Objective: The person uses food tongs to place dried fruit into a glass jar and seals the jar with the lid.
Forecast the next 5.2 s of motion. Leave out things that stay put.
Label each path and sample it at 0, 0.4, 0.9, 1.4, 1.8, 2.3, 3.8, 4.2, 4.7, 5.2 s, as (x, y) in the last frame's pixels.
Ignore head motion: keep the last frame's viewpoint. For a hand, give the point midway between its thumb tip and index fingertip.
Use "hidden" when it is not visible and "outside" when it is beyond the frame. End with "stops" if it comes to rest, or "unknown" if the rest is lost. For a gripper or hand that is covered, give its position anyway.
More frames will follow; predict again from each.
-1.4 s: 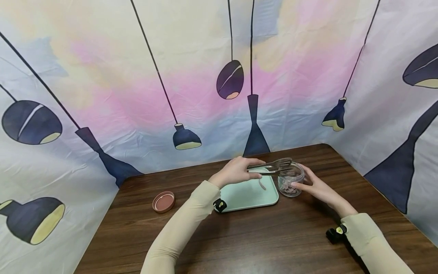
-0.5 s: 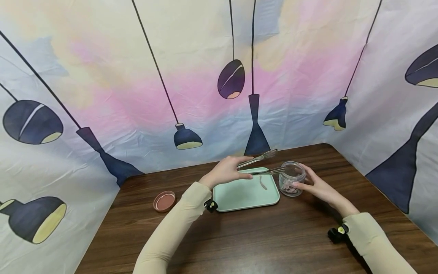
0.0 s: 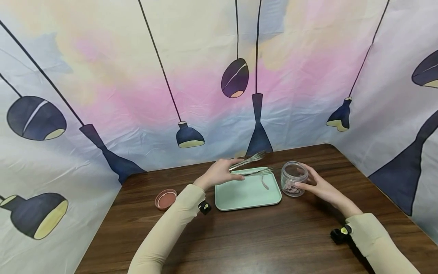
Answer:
metal food tongs: (249, 167) (251, 176) (251, 181) (252, 180) (251, 180) (249, 179) (241, 145) (237, 130) (254, 132) (276, 140)
strip of dried fruit: (264, 183) (264, 183) (264, 183) (262, 180) (260, 179) (260, 178) (254, 140) (251, 124) (268, 126) (291, 136)
left hand: (240, 169) (240, 177) (242, 183) (242, 182) (241, 183) (239, 183) (231, 149) (227, 133) (242, 136) (263, 144)

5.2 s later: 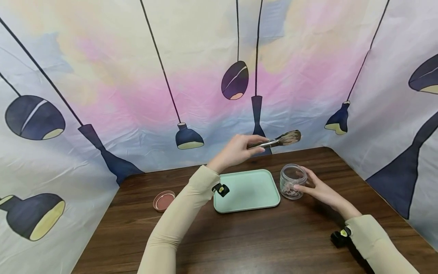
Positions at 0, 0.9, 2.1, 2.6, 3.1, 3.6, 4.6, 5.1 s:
metal food tongs: (275, 142) (281, 162) (280, 168) (281, 169) (280, 169) (280, 169) (276, 167) (265, 162)
strip of dried fruit: (290, 139) (296, 161) (295, 168) (296, 169) (295, 170) (295, 170) hidden hidden
left hand: (262, 146) (269, 165) (270, 171) (271, 172) (271, 173) (271, 173) (267, 170) (254, 166)

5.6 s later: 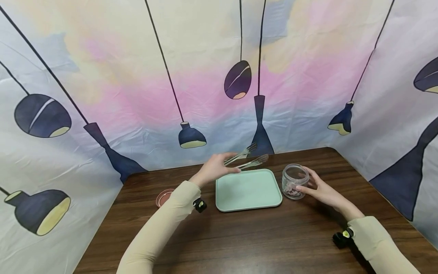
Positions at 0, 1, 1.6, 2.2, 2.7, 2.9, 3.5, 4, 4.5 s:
metal food tongs: (243, 160) (183, 159) (180, 163) (188, 171) (197, 183) (198, 185) (202, 191) stops
left hand: (234, 162) (176, 163) (171, 167) (180, 176) (189, 187) (190, 188) (198, 191) stops

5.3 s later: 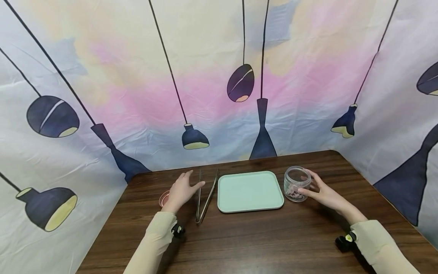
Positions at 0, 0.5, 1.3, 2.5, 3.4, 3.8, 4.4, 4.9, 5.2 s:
round reddish-brown jar lid: (165, 199) (165, 199) (165, 199) (170, 198) (171, 198) (171, 198) (172, 194) (182, 184) (194, 177)
left hand: (192, 176) (174, 175) (159, 185) (162, 200) (164, 199) (165, 200) (165, 196) (176, 183) (188, 177)

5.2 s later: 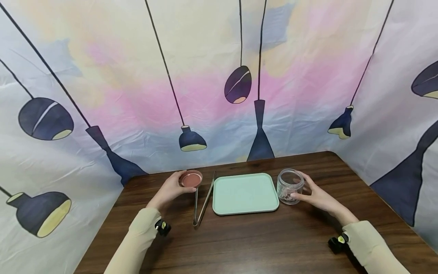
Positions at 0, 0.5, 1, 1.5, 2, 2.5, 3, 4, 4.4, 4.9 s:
round reddish-brown jar lid: (191, 180) (211, 174) (230, 172) (250, 169) (265, 173) (269, 171) (276, 166) (293, 174) stops
left hand: (186, 180) (209, 175) (228, 174) (246, 171) (261, 173) (266, 170) (275, 164) (297, 175) (298, 176) (291, 178)

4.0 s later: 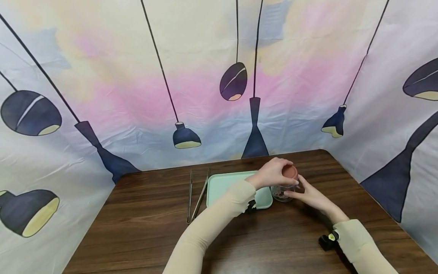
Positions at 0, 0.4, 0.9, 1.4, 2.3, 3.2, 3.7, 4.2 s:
left hand: (291, 173) (292, 174) (285, 177) (285, 177) (276, 176) (278, 177) (279, 178) (275, 179)

